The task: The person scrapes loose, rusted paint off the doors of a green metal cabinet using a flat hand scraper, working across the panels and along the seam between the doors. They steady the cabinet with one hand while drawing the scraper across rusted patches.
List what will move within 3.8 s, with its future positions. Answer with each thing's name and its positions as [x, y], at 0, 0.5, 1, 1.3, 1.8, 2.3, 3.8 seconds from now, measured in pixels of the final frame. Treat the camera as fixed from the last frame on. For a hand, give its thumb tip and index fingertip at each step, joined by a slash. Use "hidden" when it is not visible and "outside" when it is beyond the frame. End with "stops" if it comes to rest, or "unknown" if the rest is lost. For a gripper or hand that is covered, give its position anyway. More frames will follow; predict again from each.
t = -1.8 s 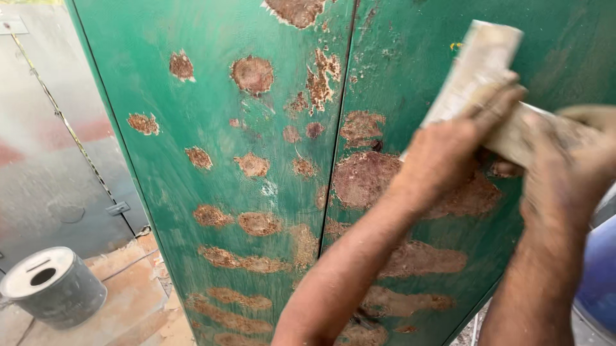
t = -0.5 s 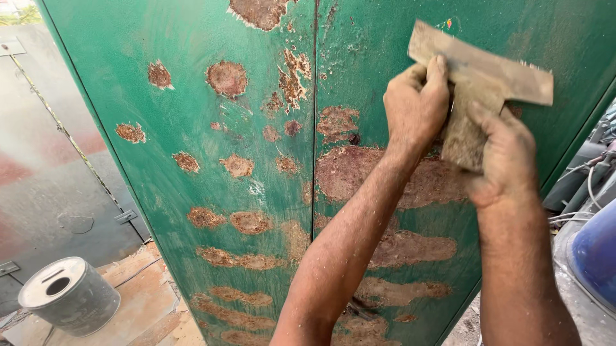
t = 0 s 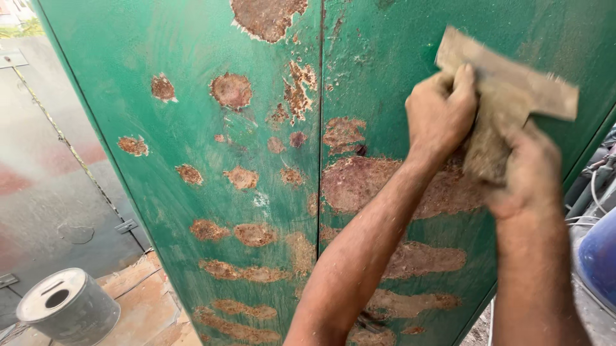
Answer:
flat T-shaped hand scraper: [502, 96] [421, 146] [509, 86] [469, 49] [376, 73] [433, 126] [378, 111]
rusty green cabinet door with handle: [438, 223] [438, 223] [423, 226] [420, 227] [417, 226] [427, 231] [427, 231]
left hand: [469, 65]/[465, 88] [376, 125]/[390, 139] [359, 154]/[323, 143] [353, 170]/[314, 157] [324, 174]/[308, 150] [353, 154]/[360, 152] [339, 76]/[351, 100]
right hand: [507, 111]/[501, 90] [413, 165]/[408, 148] [449, 98]/[469, 80] [412, 89]/[421, 78] [384, 88]/[388, 85] [421, 147]/[426, 125] [381, 116]/[381, 104]

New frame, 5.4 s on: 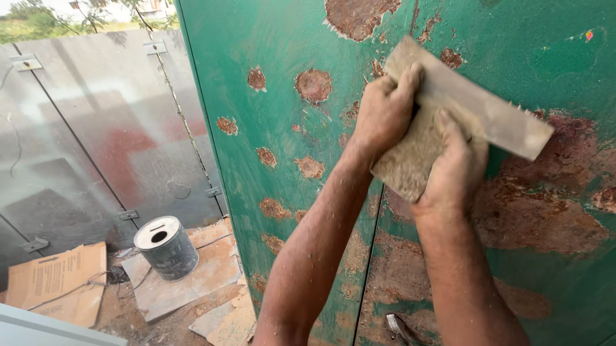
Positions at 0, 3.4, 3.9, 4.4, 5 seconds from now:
flat T-shaped hand scraper: [448, 117] [610, 144] [523, 184] [484, 105] [500, 135]
rusty green cabinet door with handle: [501, 259] hidden [586, 266] [586, 266] [493, 250]
right hand: [443, 127]/[443, 111] [596, 176]/[595, 141] [536, 167]/[533, 141] [494, 118]/[489, 81] [508, 142]/[505, 105]

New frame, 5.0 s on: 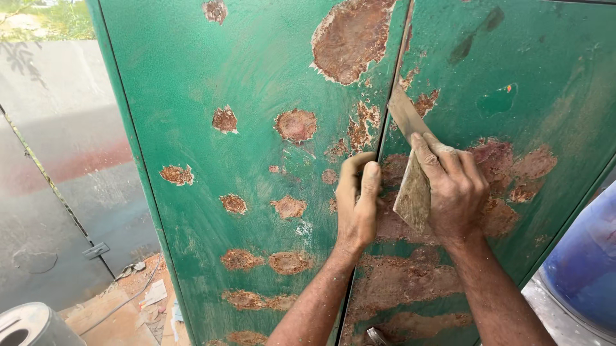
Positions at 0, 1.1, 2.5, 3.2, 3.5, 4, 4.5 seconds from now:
flat T-shaped hand scraper: [417, 154] [432, 145] [429, 76] [416, 236] [410, 331] outside outside
rusty green cabinet door with handle: [438, 250] [456, 245] stops
left hand: [381, 170]/[379, 154] [432, 197]/[434, 179] [432, 107]/[438, 93] [403, 265]/[404, 261] [394, 340]/[389, 337] outside/[407, 337] [467, 157]/[467, 112]
right hand: [422, 159]/[417, 130] [431, 170]/[431, 146] [432, 86]/[434, 70] [408, 255]/[421, 231] [406, 342]/[417, 320] outside outside

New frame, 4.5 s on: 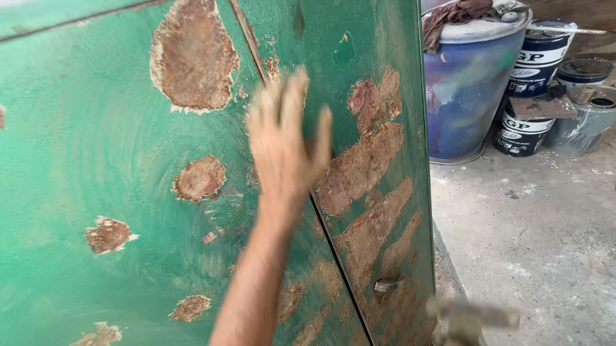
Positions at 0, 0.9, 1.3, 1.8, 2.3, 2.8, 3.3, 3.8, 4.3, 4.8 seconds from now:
flat T-shaped hand scraper: [468, 322] [440, 31] [419, 12] [461, 26] [440, 29] [421, 23] [433, 5] [362, 36] [360, 27] [368, 24]
rusty green cabinet door with handle: [375, 187] [383, 170] [386, 169] [379, 176] [380, 179] [378, 182] [375, 186] [369, 193] [363, 191] [364, 191]
left hand: [324, 119]/[298, 85] [249, 25]/outside [231, 13]/outside [216, 12]/outside [191, 6]/outside [196, 5]/outside [200, 2]/outside outside outside outside/[223, 2]
right hand: [437, 285]/[432, 282] [396, 53]/[396, 41] [397, 54]/[400, 38] [407, 49]/[401, 41] [387, 49]/[379, 43] [378, 46]/[370, 47] [389, 43]/[390, 36] [358, 62]/[363, 45] [366, 44]/[364, 44] [355, 44]/[355, 42]

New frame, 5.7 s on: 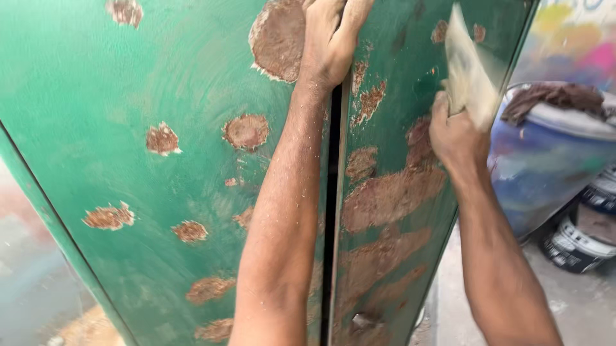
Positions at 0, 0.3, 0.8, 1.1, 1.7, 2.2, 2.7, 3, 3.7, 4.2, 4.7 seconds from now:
flat T-shaped hand scraper: [468, 77] [524, 92] [534, 101] [531, 118] [506, 65] [505, 76] [469, 84] [459, 123] [501, 134] [475, 120] [550, 174]
rusty green cabinet door with handle: [397, 220] [395, 220] [396, 222] [394, 226] [402, 225] [406, 223] [409, 226] [395, 241] [383, 231] stops
right hand: [450, 80]/[465, 86] [463, 91]/[464, 80] [456, 85]/[465, 70] [455, 72]/[473, 66] [457, 71]/[466, 50] [461, 105]/[466, 97] [438, 110]/[434, 99] [424, 100]/[412, 98] [429, 89]/[429, 86] [438, 68]/[434, 63] [497, 115]/[506, 92]

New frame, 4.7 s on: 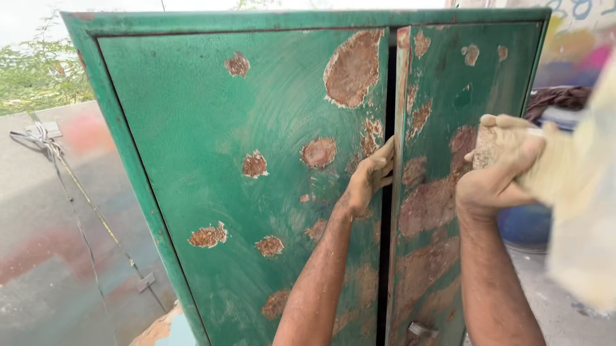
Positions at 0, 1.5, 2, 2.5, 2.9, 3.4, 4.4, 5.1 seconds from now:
flat T-shaped hand scraper: [573, 173] [446, 97] [437, 254] [414, 260] [406, 190] [388, 124] [366, 75] [362, 85]
rusty green cabinet door with handle: [435, 231] [463, 239] [504, 233] stops
left hand: [382, 159]/[392, 136] [342, 169]/[346, 147] [386, 263]/[386, 259] [412, 256]/[406, 272] [405, 182]/[397, 202] [414, 151]/[374, 113] [375, 108]/[363, 79] [371, 102]/[368, 93]
right hand: [515, 126]/[519, 106] [413, 76]/[420, 78] [429, 270]/[418, 262] [420, 281]/[412, 269] [415, 199]/[415, 178] [384, 133]/[384, 109] [365, 104]/[373, 84] [362, 103]/[367, 76]

